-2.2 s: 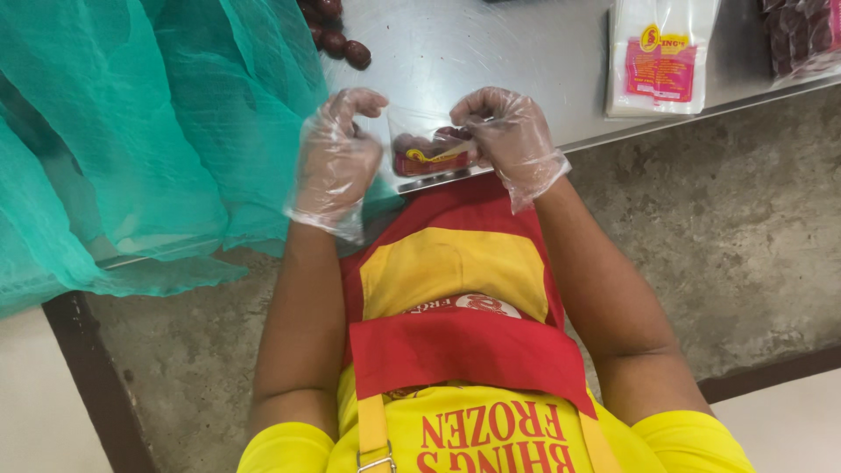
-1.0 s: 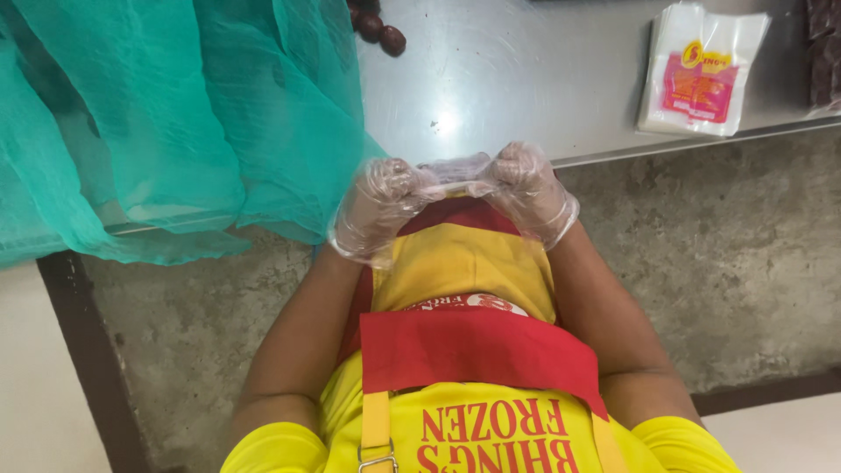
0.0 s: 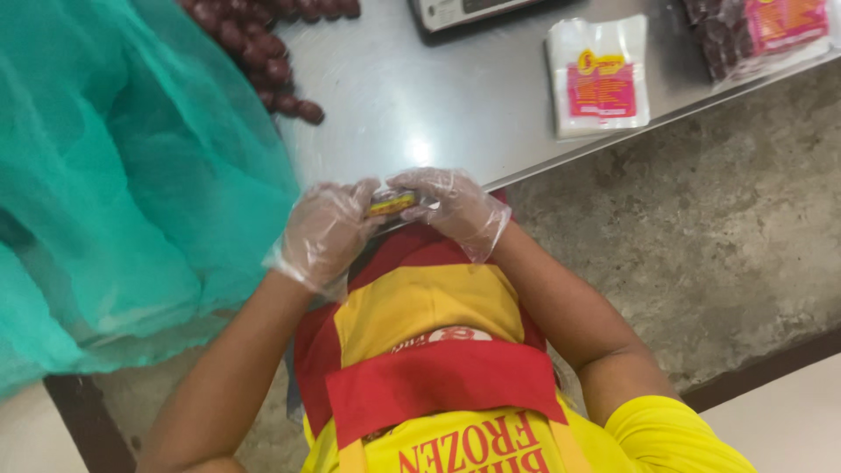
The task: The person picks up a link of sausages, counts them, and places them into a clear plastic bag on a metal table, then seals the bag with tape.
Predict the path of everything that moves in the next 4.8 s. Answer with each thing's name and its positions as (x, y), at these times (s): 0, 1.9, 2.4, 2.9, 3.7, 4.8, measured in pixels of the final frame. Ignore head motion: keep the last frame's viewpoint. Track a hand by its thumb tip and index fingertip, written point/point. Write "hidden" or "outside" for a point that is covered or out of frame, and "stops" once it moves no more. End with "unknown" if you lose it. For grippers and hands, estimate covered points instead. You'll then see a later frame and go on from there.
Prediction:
right hand: (403, 212)/(389, 183) (628, 73)/(628, 76) (618, 84)/(619, 95) (617, 91)/(618, 102) (620, 53)/(641, 30) outside

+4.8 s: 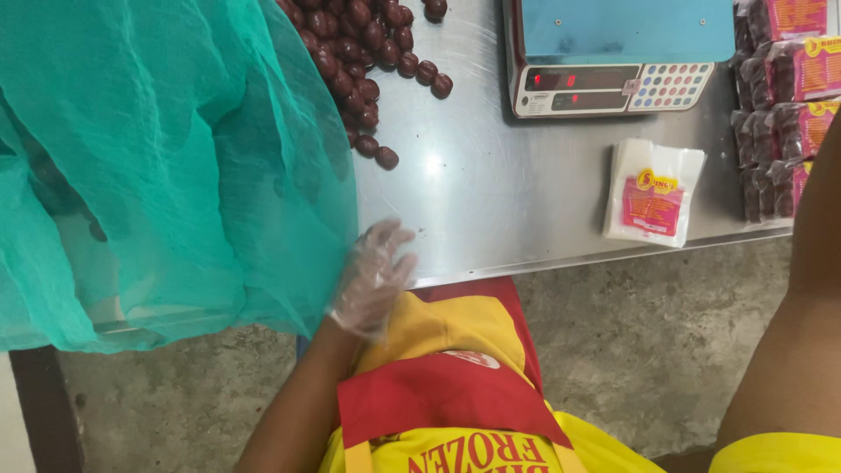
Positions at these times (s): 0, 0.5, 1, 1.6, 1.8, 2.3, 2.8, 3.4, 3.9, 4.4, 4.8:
link of dark red sausages: hidden (577, 34) (577, 34) (589, 18) (593, 12) (557, 115) (461, 235) (471, 247) (460, 247) (450, 264) (455, 260)
left hand: (412, 265)/(401, 229) (408, 266)/(402, 243) (411, 264)/(411, 254) (412, 271)/(414, 263) (416, 273)/(418, 264) (481, 243)/(466, 194) (425, 241)/(423, 215) (437, 295)/(452, 253) (434, 228)/(432, 185) (431, 283)/(425, 231) (449, 289)/(429, 234)
right hand: (604, 15)/(616, 0) (605, 41)/(634, 20) (714, 31)/(728, 30) (594, 116)/(623, 95) (569, 15)/(602, 22) (536, 167)/(542, 132) (477, 266)/(505, 225) (477, 229)/(489, 191) (487, 280)/(482, 244) (452, 292)/(472, 272) (461, 285)/(474, 270)

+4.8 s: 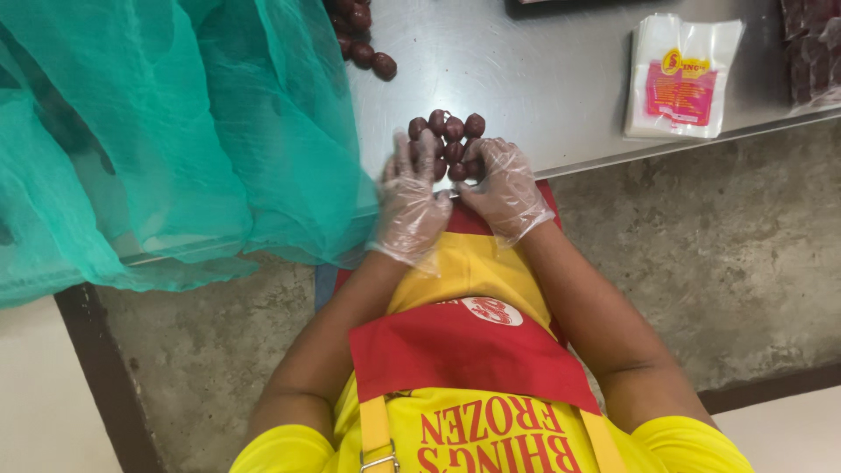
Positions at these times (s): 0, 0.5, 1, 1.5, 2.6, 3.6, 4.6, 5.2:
clear plastic bag with pink label: (681, 80) (681, 85) (705, 103) (527, 137) (504, 126) (442, 123) (433, 96) (442, 101)
left hand: (447, 194)/(424, 133) (443, 188)/(437, 126) (465, 179)/(455, 116) (515, 146)/(509, 133) (481, 152)/(492, 145) (429, 152)/(413, 163) (420, 100)/(407, 97) (444, 127)/(416, 101)
right hand: (459, 184)/(471, 165) (663, 96)/(699, 86) (737, 85)/(732, 102) (612, 123)/(611, 90) (536, 137)/(555, 136) (450, 124)/(471, 131) (453, 148)/(455, 131) (456, 139)/(470, 133)

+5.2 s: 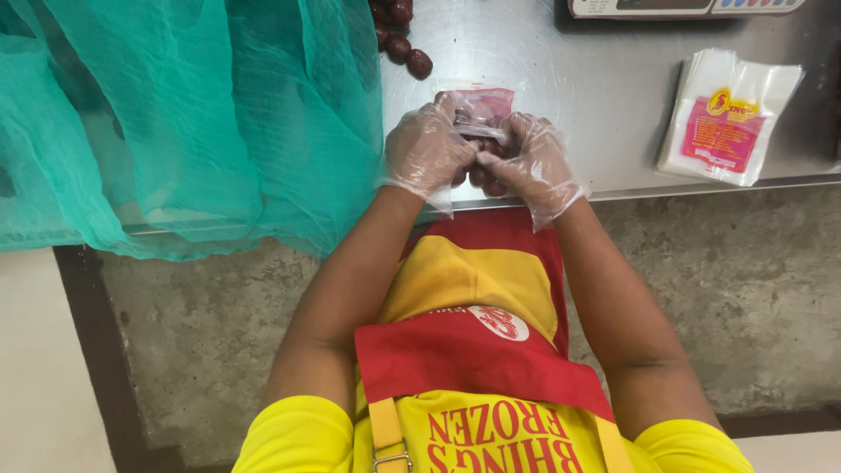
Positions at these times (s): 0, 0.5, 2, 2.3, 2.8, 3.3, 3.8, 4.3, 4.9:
link of dark red sausages: (484, 151) (465, 151) (472, 167) (480, 174) (484, 181) (496, 162) (482, 152) (468, 156) (460, 170)
clear plastic bag with pink label: (478, 116) (463, 115) (475, 124) (473, 131) (471, 152) (472, 147) (468, 137) (466, 133) (463, 140)
left hand: (475, 141)/(449, 110) (462, 185)/(449, 135) (452, 149)/(478, 131) (434, 157)/(460, 139) (478, 197)/(486, 157) (485, 197)/(492, 160) (491, 173)/(497, 154) (479, 161)/(492, 153) (456, 181)/(459, 158)
right hand: (485, 155)/(501, 151) (474, 141)/(504, 131) (485, 165)/(499, 146) (499, 174)/(504, 167) (497, 196)/(498, 197) (492, 193)/(497, 197) (490, 195)/(497, 197) (491, 172)/(490, 163) (487, 190)/(486, 174)

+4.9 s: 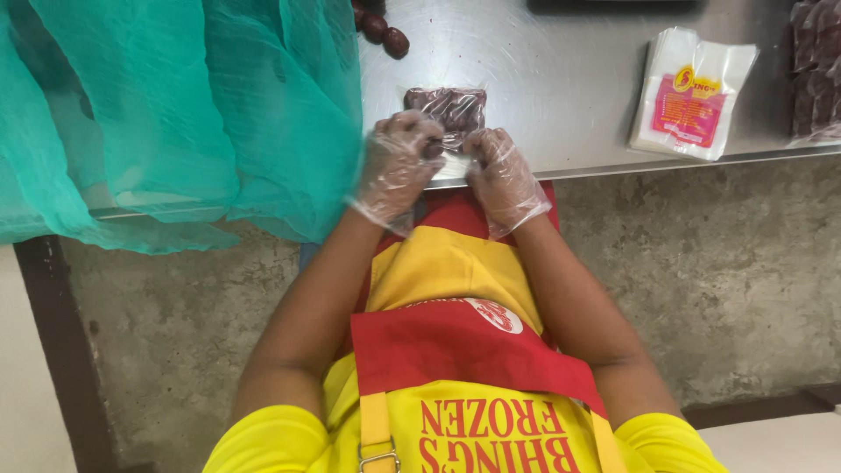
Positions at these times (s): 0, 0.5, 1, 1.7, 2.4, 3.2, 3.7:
link of dark red sausages: (445, 114) (442, 115) (453, 139) (469, 136) hidden hidden hidden
clear plastic bag with pink label: (445, 118) (442, 120) (453, 139) (467, 139) (468, 175) (482, 183) (489, 185)
left hand: (440, 159)/(443, 134) (446, 148)/(441, 128) (416, 134)/(437, 121) (462, 165)/(458, 133) (453, 180)/(449, 174) (461, 183)/(474, 166) (504, 158)/(492, 149)
right hand: (471, 168)/(469, 152) (460, 156)/(468, 148) (480, 127)/(477, 121) (526, 96)/(534, 88) (483, 170)/(494, 169) (504, 126)/(517, 106) (501, 142)/(499, 150)

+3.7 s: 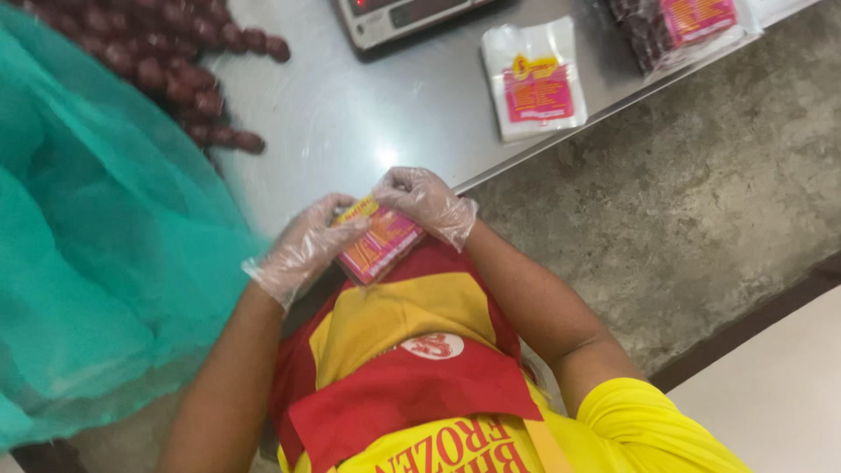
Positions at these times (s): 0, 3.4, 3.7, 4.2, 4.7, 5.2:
long link of dark red sausages: hidden hidden (287, 26) (310, 129) (311, 137) (335, 107)
left hand: (368, 216)/(366, 206) outside (272, 104)/(246, 72) (268, 202)/(232, 182) (238, 203)/(211, 185) (266, 177)/(245, 165)
right hand: (375, 193)/(381, 198) (647, 10)/(635, 26) (545, 37)/(546, 28) (330, 135)/(308, 103) (346, 118)/(346, 112) (334, 74)/(367, 69)

